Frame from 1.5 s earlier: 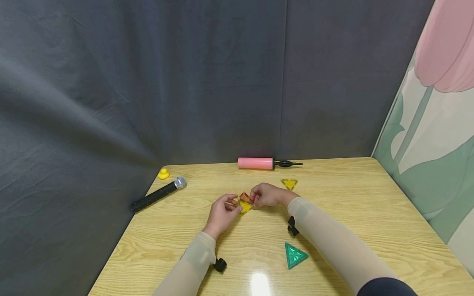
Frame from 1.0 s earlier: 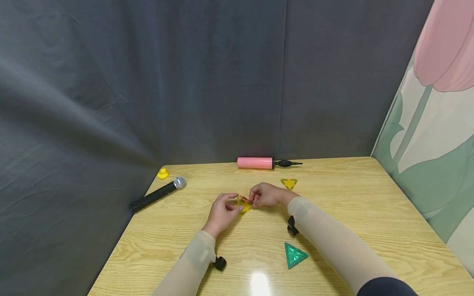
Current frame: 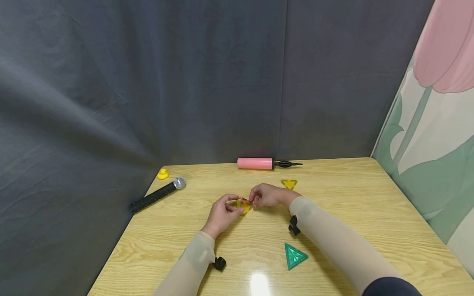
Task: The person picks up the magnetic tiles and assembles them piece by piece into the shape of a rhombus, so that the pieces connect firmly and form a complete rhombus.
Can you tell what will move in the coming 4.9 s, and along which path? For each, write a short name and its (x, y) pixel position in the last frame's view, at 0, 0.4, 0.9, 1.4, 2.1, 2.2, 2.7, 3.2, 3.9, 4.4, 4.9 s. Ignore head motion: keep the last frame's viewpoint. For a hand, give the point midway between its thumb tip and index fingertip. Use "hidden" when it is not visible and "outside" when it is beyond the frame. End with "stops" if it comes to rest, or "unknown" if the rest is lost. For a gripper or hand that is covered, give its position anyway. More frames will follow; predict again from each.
yellow and red magnetic tile pyramid: (244, 205) (242, 205) (242, 204) (240, 204) (239, 203) (238, 203) (236, 202) (233, 201) stops
left hand: (247, 204) (246, 203) (245, 202) (243, 202) (242, 202) (242, 201) (239, 200) (236, 199) stops
right hand: (258, 205) (259, 205) (265, 200) (277, 197) (292, 197) (293, 197) (297, 198) (298, 200) (295, 204) stops

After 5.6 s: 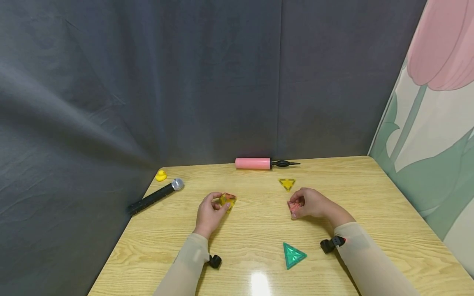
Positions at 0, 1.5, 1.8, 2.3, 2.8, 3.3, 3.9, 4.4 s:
red triangular magnetic tile: (295, 208) (297, 205) (297, 205) (298, 202) (301, 196) (306, 191) (309, 189) (309, 189)
left hand: (231, 199) (231, 199) (231, 199) (232, 197) (242, 197) (266, 212) (284, 229) (294, 241)
right hand: (296, 210) (301, 202) (301, 201) (305, 199) (308, 192) (314, 187) (318, 185) (319, 185)

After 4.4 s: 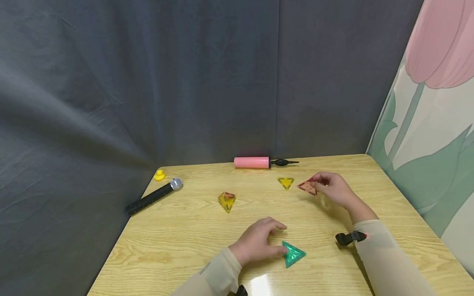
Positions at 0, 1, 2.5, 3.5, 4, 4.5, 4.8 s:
red triangular magnetic tile: (308, 187) (307, 189) (298, 194) (289, 198) (284, 202) (281, 205) (280, 207)
green triangular magnetic tile: (293, 254) (293, 252) (280, 230) (275, 223) stops
left hand: (293, 239) (299, 253) (285, 238) (278, 230) stops
right hand: (317, 184) (316, 185) (307, 190) (299, 196) (293, 199) (290, 202) (288, 204)

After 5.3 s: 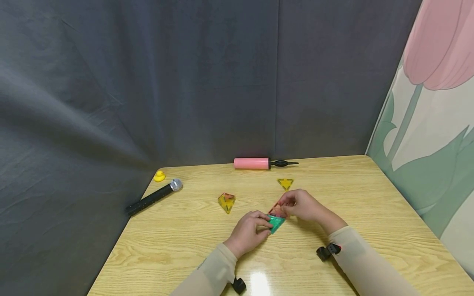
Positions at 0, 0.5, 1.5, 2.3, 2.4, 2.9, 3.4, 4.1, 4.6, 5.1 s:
red triangular magnetic tile: (278, 211) (277, 211) (274, 211) (274, 211) (274, 211) (274, 211) (273, 211) (272, 210) (271, 209) (268, 208)
right hand: (285, 208) (286, 211) (286, 216) (286, 216) (286, 216) (286, 216) (287, 210) (294, 196) (296, 189) (297, 183)

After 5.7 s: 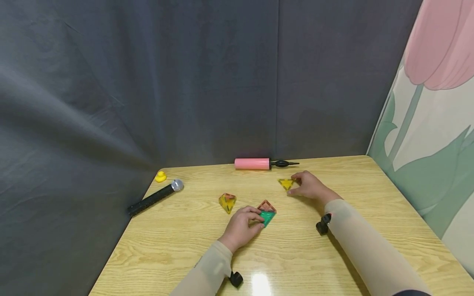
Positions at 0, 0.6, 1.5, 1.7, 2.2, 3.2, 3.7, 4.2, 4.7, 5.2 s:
yellow triangular magnetic tile: (287, 183) (286, 183) (288, 185) (288, 185) (291, 184) (293, 185) (290, 186) (288, 190) (285, 196) (282, 205)
right hand: (295, 184) (294, 184) (295, 187) (295, 187) (298, 185) (302, 183) (301, 184) (299, 187) (297, 194) (291, 200)

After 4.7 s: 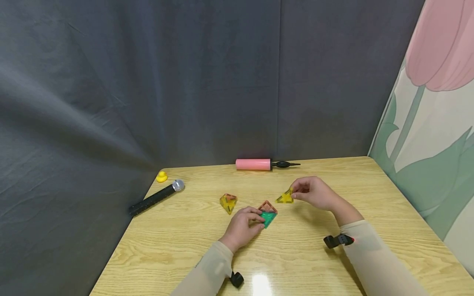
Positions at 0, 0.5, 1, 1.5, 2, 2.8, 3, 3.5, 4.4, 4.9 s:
yellow triangular magnetic tile: (286, 197) (282, 205) (279, 212) (277, 214) (276, 215) (274, 216) (274, 216) (272, 217) stops
right hand: (297, 195) (292, 201) (288, 207) (286, 209) (284, 210) (281, 212) stops

